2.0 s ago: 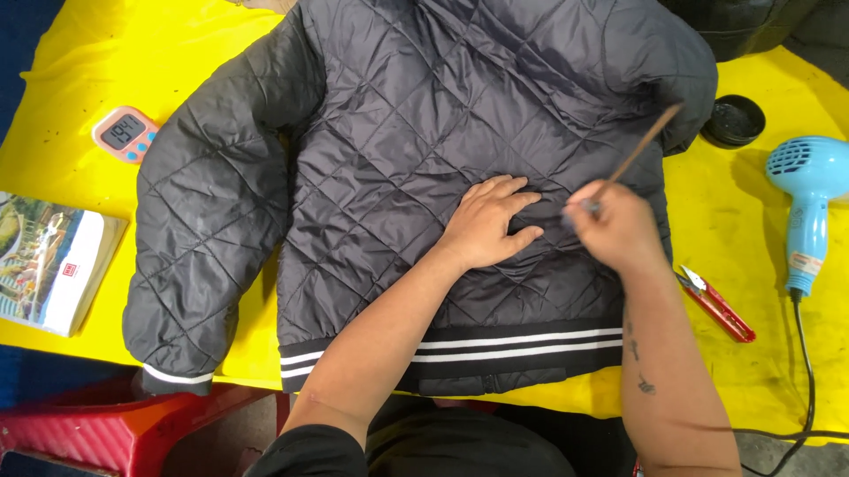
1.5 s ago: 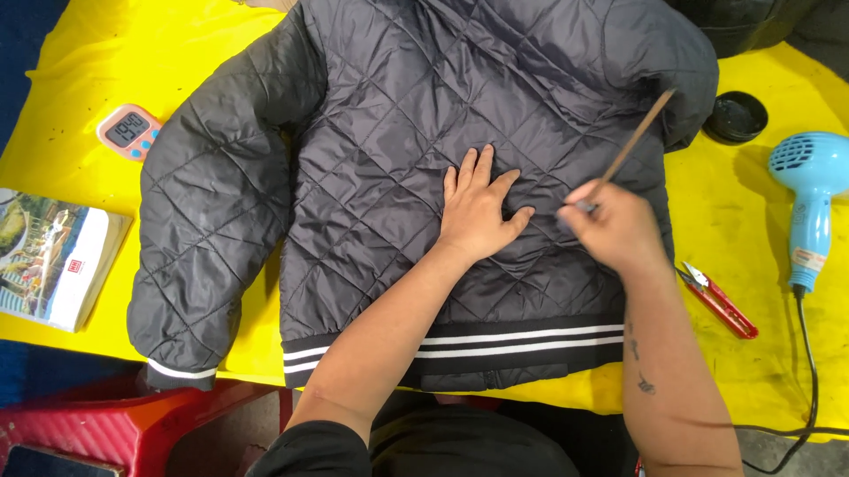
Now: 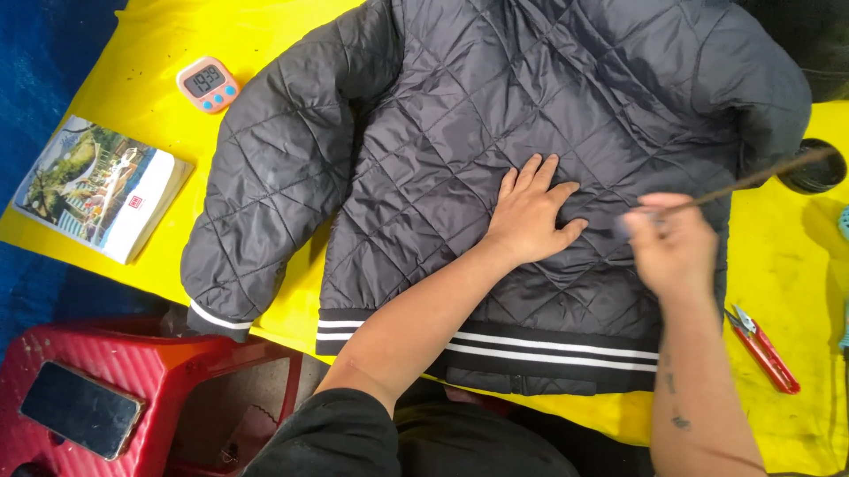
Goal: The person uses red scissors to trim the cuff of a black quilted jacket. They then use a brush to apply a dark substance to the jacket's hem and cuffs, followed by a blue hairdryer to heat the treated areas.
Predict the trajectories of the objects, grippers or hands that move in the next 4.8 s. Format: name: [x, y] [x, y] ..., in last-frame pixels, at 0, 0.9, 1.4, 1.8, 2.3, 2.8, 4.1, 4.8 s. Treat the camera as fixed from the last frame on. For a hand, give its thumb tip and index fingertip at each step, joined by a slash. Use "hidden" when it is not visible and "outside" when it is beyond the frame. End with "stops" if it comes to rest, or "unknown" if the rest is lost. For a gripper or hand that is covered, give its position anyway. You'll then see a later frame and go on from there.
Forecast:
black quilted jacket: [528, 172] [528, 172] [528, 172] [528, 172] [528, 172] [528, 172] [525, 141] [535, 138]
long thin stick brush with gray cloth tip: [727, 191] [751, 186] [736, 184] [690, 186] [748, 215] [668, 293] [692, 349] [716, 355]
left hand: [585, 223]/[576, 186] [579, 224]/[574, 188] [584, 222]/[577, 187] [584, 221]/[578, 187] [553, 255]/[554, 212] [399, 360]/[402, 284] [419, 278]/[426, 238] [391, 249]/[434, 231]
right hand: [631, 217]/[646, 201] [677, 210]/[680, 206] [667, 217]/[667, 214] [635, 222]/[632, 217] [738, 200]/[724, 195] [670, 261]/[664, 256] [685, 304]/[685, 301] [710, 303]/[711, 297]

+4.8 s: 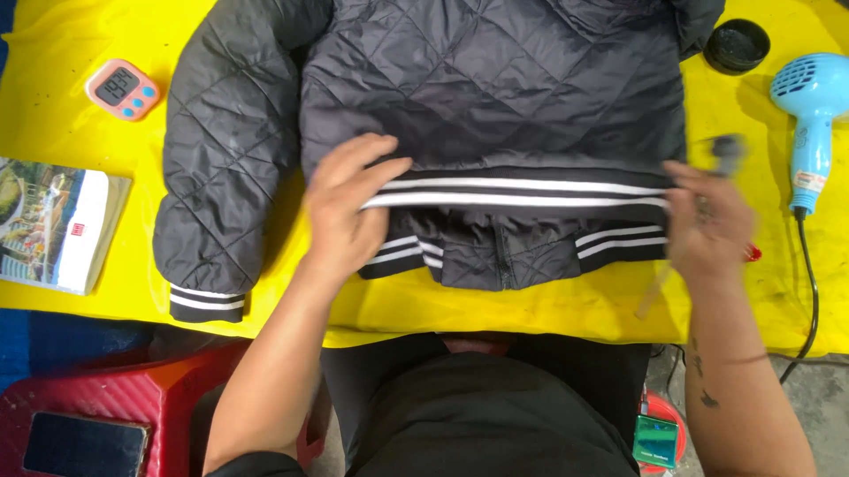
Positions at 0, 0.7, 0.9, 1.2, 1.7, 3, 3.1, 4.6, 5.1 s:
black quilted jacket: [484, 46] [497, 83] [506, 76] [504, 74] [496, 78] [481, 55] [480, 60] [465, 69] [465, 69]
long thin stick brush with gray cloth tip: [686, 232] [570, 260] [653, 242] [673, 257] [678, 261] [641, 157] [684, 197] [605, 135] [661, 134]
right hand: [673, 186]/[672, 181] [553, 243]/[560, 221] [624, 228]/[621, 208] [663, 218]/[663, 189] [667, 223]/[683, 196] [623, 163]/[628, 146] [663, 158]/[656, 145] [561, 153]/[560, 151] [576, 144]/[576, 143]

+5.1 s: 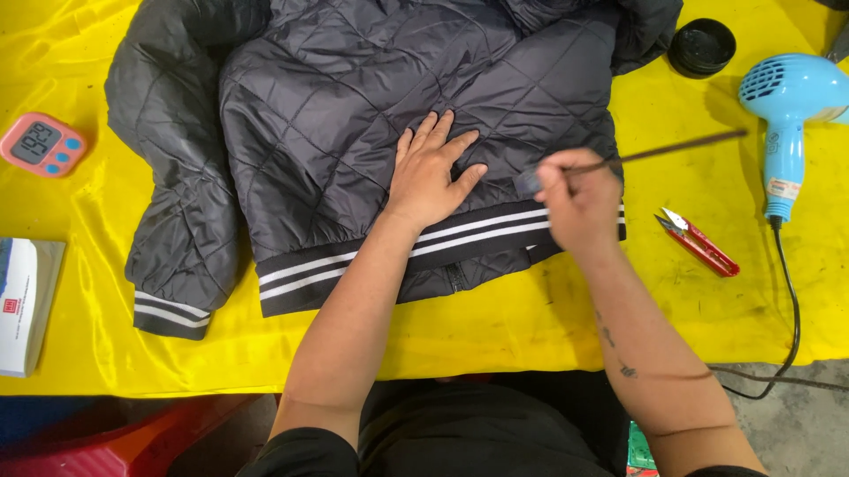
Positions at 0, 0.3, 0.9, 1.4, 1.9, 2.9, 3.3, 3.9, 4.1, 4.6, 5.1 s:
long thin stick brush with gray cloth tip: [630, 158] [553, 158] [601, 130] [600, 127] [645, 129] [699, 59] [717, 153] [688, 215] [670, 232] [711, 212] [687, 214]
left hand: [483, 167]/[475, 135] [480, 165]/[474, 137] [448, 144]/[456, 137] [454, 161]/[459, 152] [460, 169]/[461, 155] [464, 172]/[467, 155] [472, 184]/[471, 163] [521, 246]/[531, 208] stops
right hand: [540, 171]/[540, 170] [496, 196]/[497, 189] [542, 171]/[542, 169] [540, 174]/[544, 169] [590, 143]/[579, 150] [707, 56]/[694, 45] [637, 167]/[623, 178] [611, 221]/[619, 224] [575, 227]/[579, 224] [624, 219]/[631, 222] [595, 222]/[605, 223]

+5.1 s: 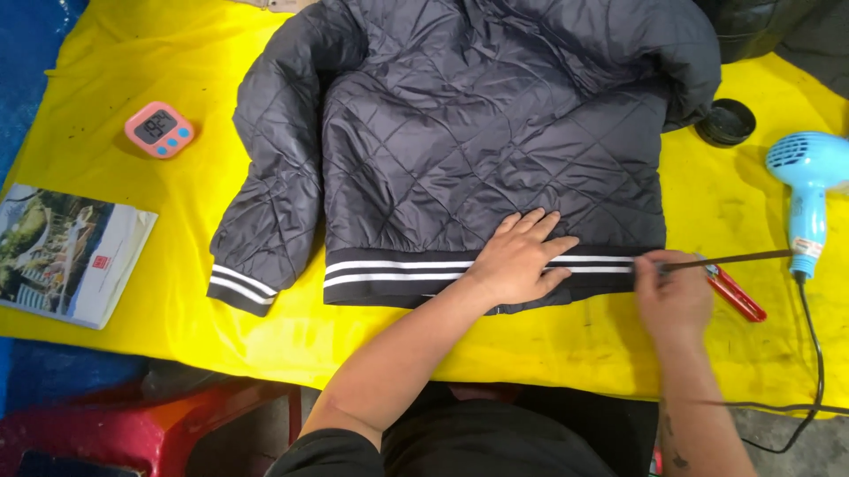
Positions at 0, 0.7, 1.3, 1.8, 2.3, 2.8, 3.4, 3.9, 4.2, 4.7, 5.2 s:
long thin stick brush with gray cloth tip: [723, 260] [701, 262] [682, 253] [656, 278] [692, 276] [718, 257] [713, 258] [694, 258] [679, 267] [715, 269] [707, 274]
left hand: [568, 272]/[576, 239] [562, 271]/[574, 242] [564, 271]/[575, 241] [565, 272]/[577, 239] [566, 271]/[578, 239] [565, 272]/[578, 238] [563, 274]/[574, 243] [559, 271]/[574, 243] [559, 271]/[574, 242] [550, 269]/[573, 242] [548, 271]/[572, 242]
right hand: [635, 259]/[644, 262] [628, 261]/[634, 259] [615, 255]/[619, 255] [593, 261]/[596, 258] [607, 259]/[612, 256] [646, 251]/[650, 255] [632, 258]/[638, 256] [615, 263]/[621, 261] [599, 267]/[599, 261] [625, 267]/[632, 260] [630, 262]/[640, 258]

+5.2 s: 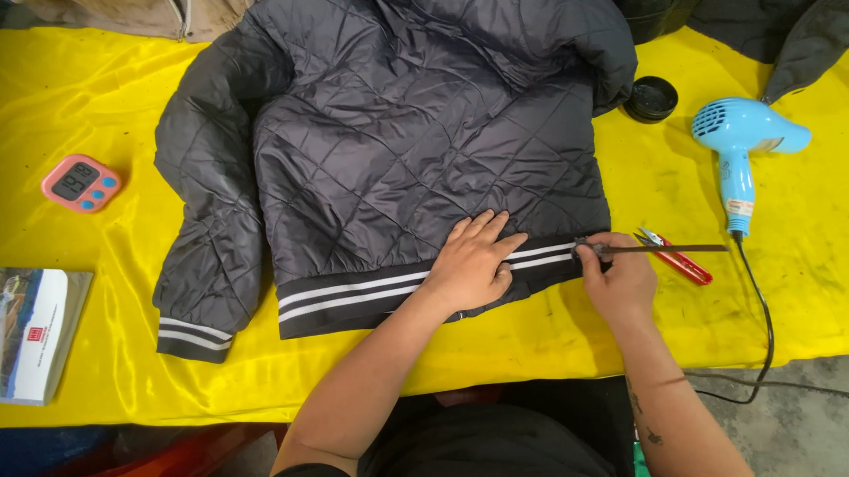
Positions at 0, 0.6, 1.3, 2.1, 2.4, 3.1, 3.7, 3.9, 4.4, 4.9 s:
long thin stick brush with gray cloth tip: [650, 249] [637, 248] [652, 252] [572, 259] [599, 220] [630, 222] [606, 237] [581, 256] [564, 273] [549, 275]
left hand: [503, 269]/[522, 238] [444, 271]/[435, 232] [448, 276]/[437, 236] stops
right hand: [580, 248]/[589, 243] [568, 249]/[576, 245] [569, 247]/[575, 245] [503, 261]/[506, 253] [517, 272]/[517, 264] [546, 238]/[554, 237] [526, 259]/[532, 254] [514, 305]/[518, 297] [499, 313]/[504, 306] [493, 310]/[492, 302]

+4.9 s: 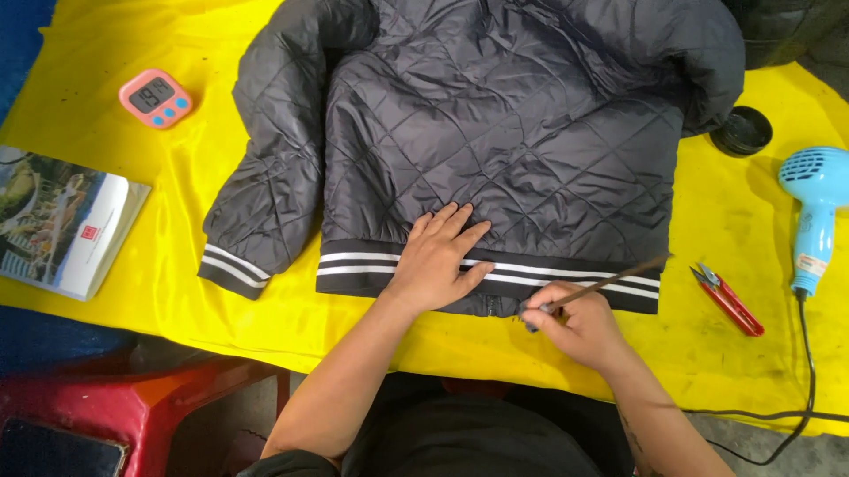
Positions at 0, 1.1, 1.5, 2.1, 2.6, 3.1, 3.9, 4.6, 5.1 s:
long thin stick brush with gray cloth tip: [594, 288] [594, 257] [577, 273] [586, 260] [666, 283] [632, 292] [689, 299] [619, 245] [612, 262]
right hand: [527, 310]/[528, 302] [527, 285]/[531, 276] [519, 293]/[520, 286] [515, 291]/[515, 281] [594, 277]/[599, 275] [560, 280]/[566, 277] [598, 278]/[603, 276] [544, 284]/[546, 274] [528, 288]/[534, 285]

